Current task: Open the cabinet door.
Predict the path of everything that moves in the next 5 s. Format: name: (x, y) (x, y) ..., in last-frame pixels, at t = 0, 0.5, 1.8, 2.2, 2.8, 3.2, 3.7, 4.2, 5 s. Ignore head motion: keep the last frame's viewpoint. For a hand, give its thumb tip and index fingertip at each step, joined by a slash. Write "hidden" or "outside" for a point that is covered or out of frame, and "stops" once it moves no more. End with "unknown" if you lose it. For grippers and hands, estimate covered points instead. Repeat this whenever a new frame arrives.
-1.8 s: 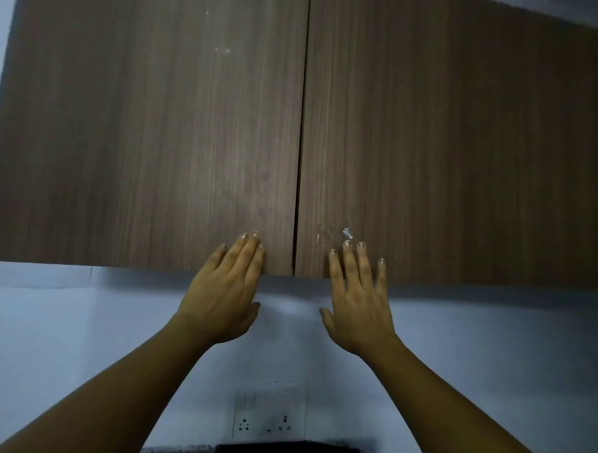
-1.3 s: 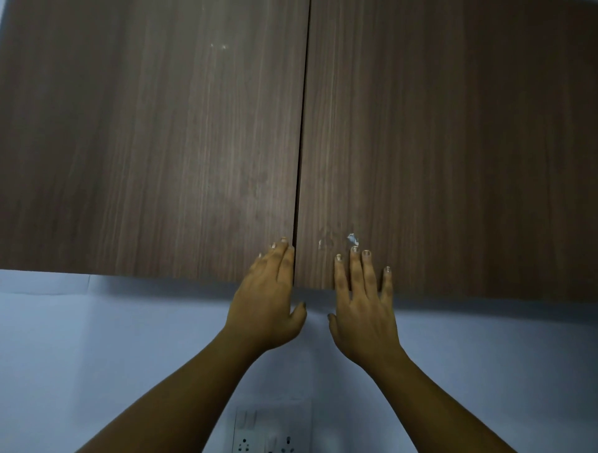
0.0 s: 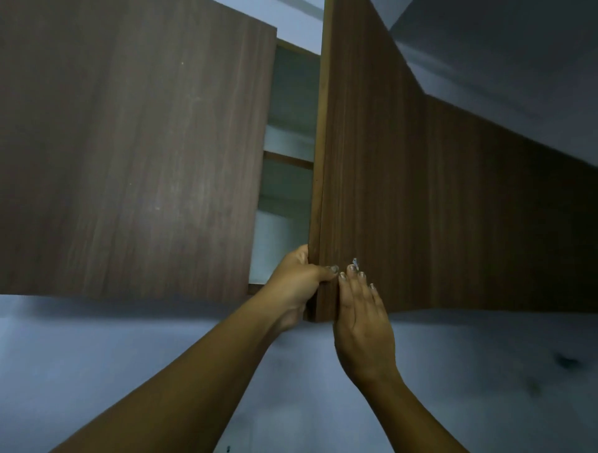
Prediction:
right wooden cabinet door: (372, 168) (439, 164) outside outside outside outside hidden hidden hidden
left wooden cabinet door: (131, 149) (131, 149) (131, 149) (131, 149) (131, 149) (131, 149) (131, 149) (137, 163) (60, 47)
left hand: (340, 268)/(341, 251) (454, 280)/(459, 252) outside outside (487, 327)/(449, 267) (273, 313)/(254, 258) (173, 306)/(185, 257) (180, 291)/(186, 250) (69, 322)/(9, 218)
right hand: (348, 305)/(346, 271) (414, 315)/(433, 280) unknown

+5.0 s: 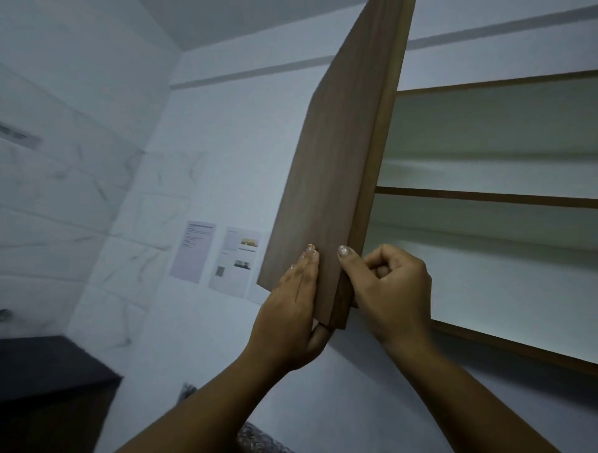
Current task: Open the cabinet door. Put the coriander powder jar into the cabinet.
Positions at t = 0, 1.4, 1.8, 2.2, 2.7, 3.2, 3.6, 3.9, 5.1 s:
left wooden cabinet door: (336, 168) (226, 147) (223, 201) stops
left hand: (334, 308)/(316, 252) (103, 242)/(106, 233) (122, 305)/(121, 291) outside outside outside outside outside outside
right hand: (342, 248)/(356, 276) (95, 268)/(126, 217) (105, 330)/(162, 273) outside/(144, 444) outside outside outside outside outside

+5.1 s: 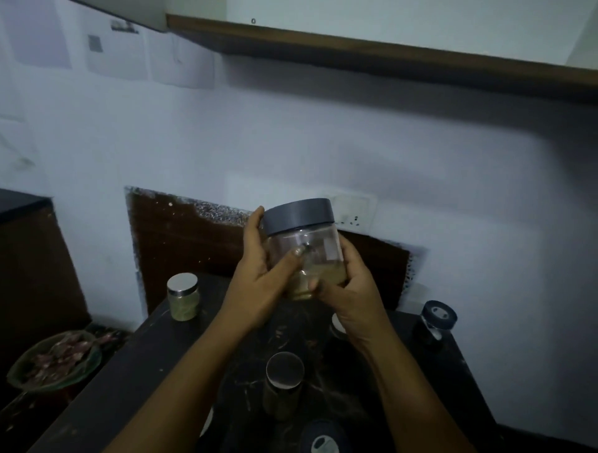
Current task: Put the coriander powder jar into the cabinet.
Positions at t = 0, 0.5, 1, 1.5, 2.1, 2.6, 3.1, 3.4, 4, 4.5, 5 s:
coriander powder jar with grey lid: (304, 248) (327, 242) (329, 230) (270, 187) (225, 27) outside outside outside outside stops
left hand: (311, 247)/(263, 200) (308, 239)/(296, 199) (334, 263)/(282, 187) (268, 221)/(229, 144) (220, 60)/outside outside (198, 1)/outside (195, 2)/outside (203, 46)/(184, 2) (206, 155)/(194, 110) (188, 376)/(198, 322)
right hand: (298, 285)/(318, 229) (320, 293)/(349, 221) (321, 291)/(345, 211) (264, 239)/(312, 156) (215, 72)/outside (198, 5)/outside (207, 0)/outside (202, 5)/outside (202, 44)/outside (193, 154)/(207, 115) (182, 378)/(220, 327)

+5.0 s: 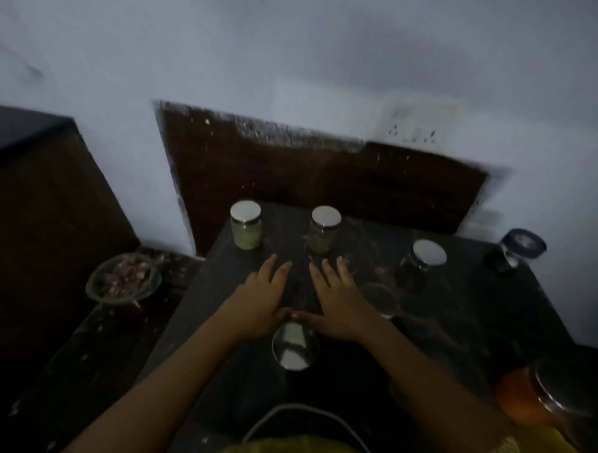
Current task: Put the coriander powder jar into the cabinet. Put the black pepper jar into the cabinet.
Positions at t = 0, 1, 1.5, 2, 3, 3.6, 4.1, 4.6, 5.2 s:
black pepper jar with steel lid: (295, 348) (288, 307) (297, 235) (357, 202) (434, 164) (471, 35) outside outside outside
left hand: (295, 310)/(292, 256) (284, 315)/(279, 280) (333, 279)/(262, 189) (374, 225)/(331, 171) (485, 199)/(401, 113) (527, 69)/outside outside outside outside
right hand: (291, 312)/(313, 260) (284, 327)/(314, 269) (297, 229)/(315, 204) (366, 239)/(358, 194) (457, 216)/(473, 134) (508, 83)/outside outside outside outside

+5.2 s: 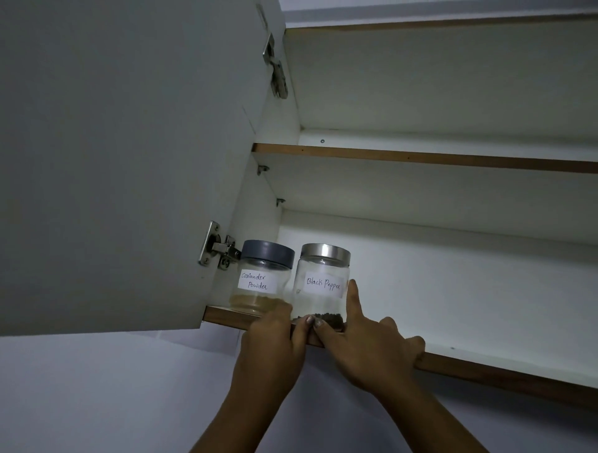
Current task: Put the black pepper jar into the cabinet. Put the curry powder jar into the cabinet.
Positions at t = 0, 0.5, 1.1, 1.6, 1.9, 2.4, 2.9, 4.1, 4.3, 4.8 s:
left hand: (308, 309)/(296, 309) (307, 321)/(295, 318) (303, 322)/(289, 287) outside/(338, 377) unknown
right hand: (315, 312)/(350, 272) (322, 307)/(348, 279) (314, 311)/(342, 312) outside/(388, 392) outside unknown

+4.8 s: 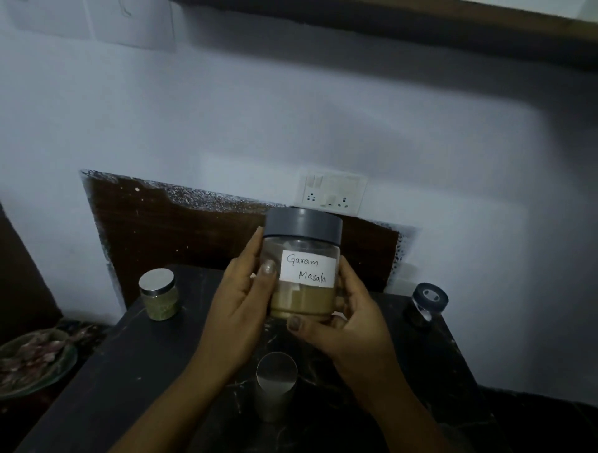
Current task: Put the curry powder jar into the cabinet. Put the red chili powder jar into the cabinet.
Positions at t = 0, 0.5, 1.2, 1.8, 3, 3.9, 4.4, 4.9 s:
garam masala (curry powder) jar with grey lid: (301, 264) (294, 229) outside outside outside hidden hidden hidden
red chili powder jar with steel lid: outside outside outside outside outside outside outside (473, 420)
left hand: (273, 267)/(262, 218) (285, 267)/(251, 182) outside outside outside (446, 432)/(433, 382) outside/(441, 421) outside/(446, 361)
right hand: (277, 337)/(322, 250) (291, 282)/(330, 189) outside outside outside (446, 429)/(467, 383) outside/(456, 418) (448, 415)/(465, 370)

